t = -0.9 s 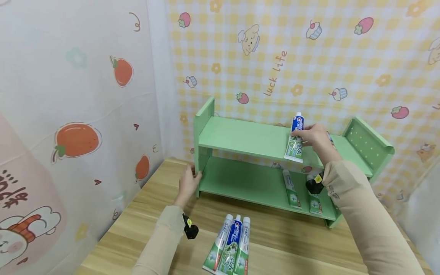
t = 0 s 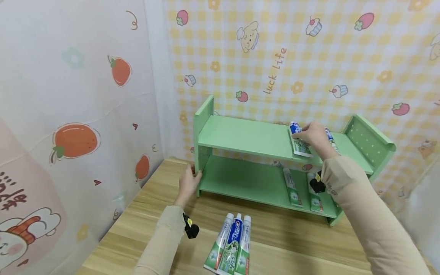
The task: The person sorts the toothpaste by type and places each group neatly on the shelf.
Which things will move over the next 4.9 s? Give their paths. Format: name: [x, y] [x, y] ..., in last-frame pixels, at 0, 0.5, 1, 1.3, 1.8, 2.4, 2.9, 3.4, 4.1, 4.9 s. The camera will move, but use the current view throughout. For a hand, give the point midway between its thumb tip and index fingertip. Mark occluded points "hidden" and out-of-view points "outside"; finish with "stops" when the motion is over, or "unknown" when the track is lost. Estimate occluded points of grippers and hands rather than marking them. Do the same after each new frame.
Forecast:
silver and green toothpaste tube: [244, 246] [244, 246] [244, 246] [244, 246] [244, 246] [244, 246] [244, 246] [246, 244] [256, 239] [263, 198]
right hand: [296, 135] [298, 136] [292, 149] [285, 163] [268, 191] [255, 225] [248, 235] [243, 234] [253, 230] [261, 190]

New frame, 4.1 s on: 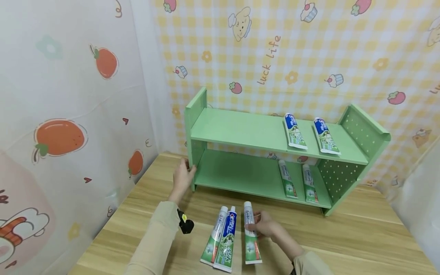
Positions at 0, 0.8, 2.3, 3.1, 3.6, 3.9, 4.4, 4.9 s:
silver and green toothpaste tube: [251, 233] [258, 192] [254, 177] [255, 178] [254, 182] stops
right hand: [248, 224] [256, 183] [254, 174] [259, 178] [254, 198] [247, 211] [230, 228] [225, 232]

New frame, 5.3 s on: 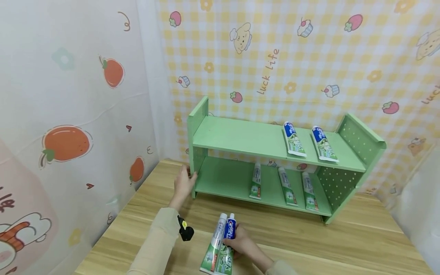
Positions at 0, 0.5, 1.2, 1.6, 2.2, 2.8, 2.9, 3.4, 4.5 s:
blue and green Crest toothpaste tube: [228, 246] [232, 242] [242, 222] [246, 204] [255, 158] [251, 137] stops
right hand: [225, 238] [230, 233] [239, 209] [243, 189] [254, 144] [252, 128] [251, 129] [250, 132] [249, 151]

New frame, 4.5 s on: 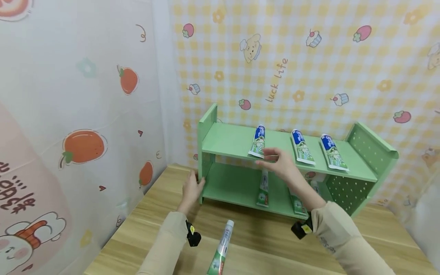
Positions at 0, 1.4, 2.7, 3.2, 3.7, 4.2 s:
silver and green toothpaste tube: [222, 249] [221, 249] [227, 244] [233, 214] [235, 191] [234, 184]
right hand: [257, 156] [224, 238] [220, 237] [229, 207] [235, 186] [232, 181]

